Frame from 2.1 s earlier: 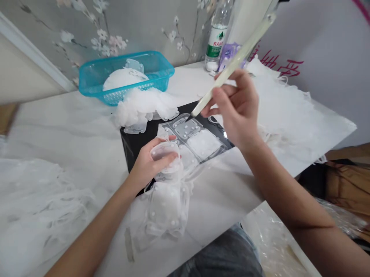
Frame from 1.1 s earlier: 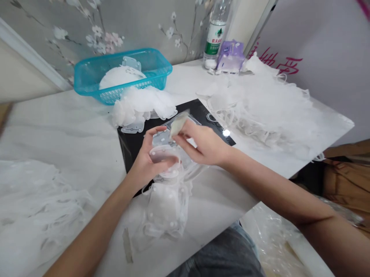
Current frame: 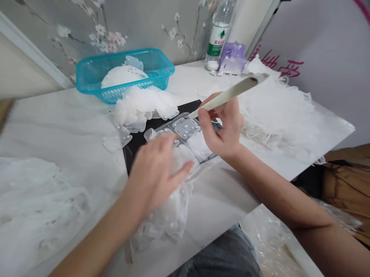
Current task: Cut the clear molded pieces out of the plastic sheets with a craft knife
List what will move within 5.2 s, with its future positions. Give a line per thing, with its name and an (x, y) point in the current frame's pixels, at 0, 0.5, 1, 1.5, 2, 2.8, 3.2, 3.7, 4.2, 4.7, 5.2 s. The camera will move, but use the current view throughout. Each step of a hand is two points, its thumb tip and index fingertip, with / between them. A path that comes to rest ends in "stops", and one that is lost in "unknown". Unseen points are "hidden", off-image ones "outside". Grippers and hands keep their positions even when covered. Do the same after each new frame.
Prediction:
craft knife with pale wrapped handle: (225, 96) (188, 119) (181, 128) (193, 113) (177, 138) (179, 155) (173, 162) (178, 142) (244, 73) (270, 70) (195, 137)
clear molded plastic sheet: (186, 148) (186, 148) (186, 148) (181, 145) (179, 151) (177, 153) (178, 154) (178, 154) (188, 154) (187, 156) (183, 158)
clear molded plastic piece: hidden (160, 142) (160, 142) (160, 142) (158, 137) (161, 140) (157, 142) (169, 136) (215, 101) (256, 73) (187, 112)
left hand: (182, 159)/(173, 139) (139, 176)/(144, 162) (168, 158)/(153, 167) (169, 154)/(163, 156) (166, 150)/(157, 150) (171, 148)/(162, 145) (171, 147)/(167, 158) (176, 154)/(173, 161) (169, 160)/(163, 170) (158, 161)/(154, 172) (148, 149)/(149, 146)
right hand: (205, 114)/(201, 104) (180, 134)/(182, 130) (176, 143)/(175, 141) (192, 121)/(192, 120) (184, 139)/(175, 138) (183, 137)/(175, 137) (178, 142)/(168, 141) (186, 127)/(178, 128) (230, 89)/(217, 84) (255, 72)/(247, 79) (199, 158)/(184, 138)

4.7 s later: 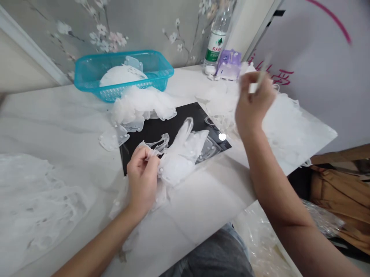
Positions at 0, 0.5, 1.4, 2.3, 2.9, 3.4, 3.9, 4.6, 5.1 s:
craft knife with pale wrapped handle: (261, 77) (191, 137) (203, 121) (182, 148) (176, 168) (174, 150) (185, 139) (199, 124) (190, 145)
clear molded plastic sheet: (183, 154) (179, 156) (178, 146) (175, 159) (170, 162) (175, 158) (184, 155) (181, 158) (170, 161)
clear molded plastic piece: (249, 78) (183, 113) stops
clear molded plastic piece: hidden (172, 160) (170, 132) (158, 146) (158, 147) (167, 138) (176, 128) (191, 113) (191, 113)
left hand: (155, 160)/(150, 170) (145, 148)/(145, 145) (168, 143)/(169, 152) (173, 156)/(170, 155) (177, 157)/(174, 164) (177, 162)/(175, 167) (157, 144)/(154, 160) (168, 153)/(165, 142) unknown
right hand: (247, 78)/(240, 84) (195, 157)/(180, 138) (192, 120)/(186, 117) (182, 143)/(172, 146) (180, 150)/(167, 150) (187, 129)/(175, 128) unknown

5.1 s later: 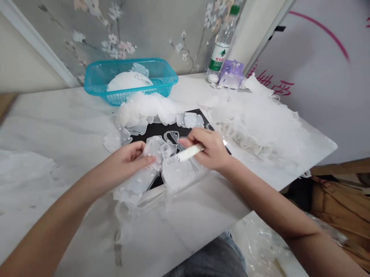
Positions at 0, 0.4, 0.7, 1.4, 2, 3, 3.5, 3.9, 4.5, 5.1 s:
craft knife with pale wrapped handle: (191, 152) (181, 168) (177, 169) (219, 143) (211, 152) (220, 162) (251, 140) (195, 168) (247, 126) (211, 139)
clear molded plastic sheet: (172, 166) (170, 168) (170, 166) (178, 165) (174, 170) (176, 170) (181, 162) (171, 172) (186, 166) (178, 163)
clear molded plastic piece: hidden (159, 146) (162, 144) (163, 152) (162, 152) (164, 153) (158, 155) (159, 154) (225, 106) (191, 120)
right hand: (181, 143)/(192, 149) (173, 153)/(169, 146) (176, 148)/(172, 142) (182, 144)/(184, 141) (177, 154)/(177, 156) (183, 158)/(184, 161) (201, 134)/(198, 131) (173, 159)/(166, 149) (241, 94)/(233, 105) (203, 121)/(201, 120)

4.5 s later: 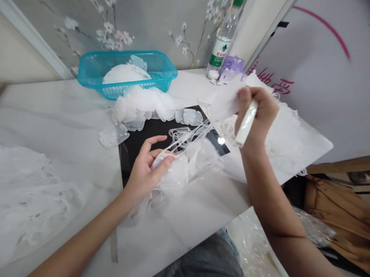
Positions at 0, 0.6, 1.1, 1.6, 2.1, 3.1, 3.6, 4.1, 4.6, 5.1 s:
craft knife with pale wrapped handle: (247, 123) (210, 136) (220, 155) (206, 140) (193, 160) (196, 154) (186, 158) (232, 118) (204, 147) (195, 155)
clear molded plastic sheet: (184, 163) (176, 160) (170, 157) (173, 150) (174, 165) (173, 165) (171, 165) (180, 163) (175, 158) (174, 167)
clear molded plastic piece: (225, 102) (189, 117) (189, 117) (189, 117) (189, 117) (189, 117) (189, 117) hidden hidden hidden
clear molded plastic piece: hidden (148, 150) (141, 157) (154, 135) (162, 141) (148, 133) (153, 145) (215, 112) (186, 117) (186, 117)
clear molded plastic piece: hidden hidden hidden hidden hidden hidden hidden hidden (171, 143) (165, 159)
left hand: (174, 158)/(165, 140) (156, 142)/(150, 133) (160, 146)/(150, 135) (152, 141)/(143, 122) (168, 155)/(165, 135) (159, 150)/(153, 136) (162, 158)/(149, 132) (150, 163)/(156, 165) (153, 147)/(159, 153) (156, 151)/(160, 151)
right hand: (242, 90)/(233, 101) (203, 117)/(200, 117) (182, 134)/(183, 140) (191, 125)/(191, 125) (169, 154)/(166, 146) (167, 151)/(168, 151) (167, 147)/(162, 145) (231, 97)/(225, 102) (180, 130)/(179, 131) (170, 152)/(166, 150)

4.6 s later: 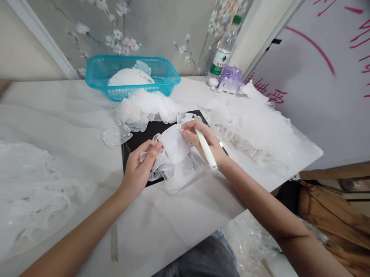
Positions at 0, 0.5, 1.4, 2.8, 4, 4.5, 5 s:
craft knife with pale wrapped handle: (206, 148) (198, 154) (220, 150) (232, 150) (220, 163) (222, 153) (214, 150)
clear molded plastic sheet: (178, 158) (177, 166) (182, 162) (183, 167) (185, 167) (180, 163) (176, 162)
clear molded plastic piece: (175, 143) (169, 158) (178, 150) (162, 156) (166, 162) (147, 146) (97, 121)
left hand: (157, 146)/(162, 153) (160, 151)/(163, 150) (161, 137)/(151, 125) (174, 159)/(174, 145) (179, 166)/(169, 127) (149, 135)/(134, 127) (92, 112)/(83, 110)
right hand: (184, 131)/(182, 132) (174, 151)/(171, 149) (186, 136)/(199, 139) (182, 153)/(176, 153) (180, 148)/(198, 148) (189, 135)/(203, 136) (184, 135)/(199, 138)

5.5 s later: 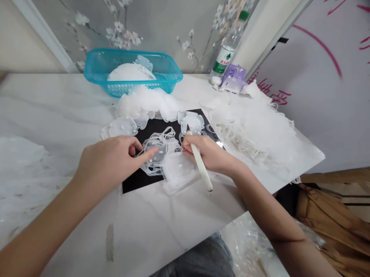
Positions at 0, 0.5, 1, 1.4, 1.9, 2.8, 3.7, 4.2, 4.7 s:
craft knife with pale wrapped handle: (200, 163) (220, 134) (198, 165) (195, 171) (196, 160) (204, 140) (214, 151) (195, 146) (191, 169)
clear molded plastic sheet: (172, 162) (175, 154) (173, 164) (173, 164) (174, 165) (171, 154) (170, 153) (167, 154) (166, 157)
clear molded plastic piece: (155, 154) (154, 137) (158, 142) (159, 139) (164, 143) (121, 130) (123, 129) stops
left hand: (155, 152)/(137, 157) (149, 134)/(146, 135) (167, 156)/(158, 134) (169, 154)/(163, 135) (167, 159)/(166, 146) (124, 141)/(112, 130) (137, 134)/(128, 118) (178, 165)/(177, 167) (173, 156)/(176, 154)
right hand: (189, 154)/(194, 153) (213, 119)/(219, 123) (172, 158)/(173, 150) (174, 156)/(172, 149) (181, 145)/(178, 145) (194, 132)/(195, 131) (195, 133)/(185, 128) (186, 134)/(180, 128) (172, 163)/(166, 155)

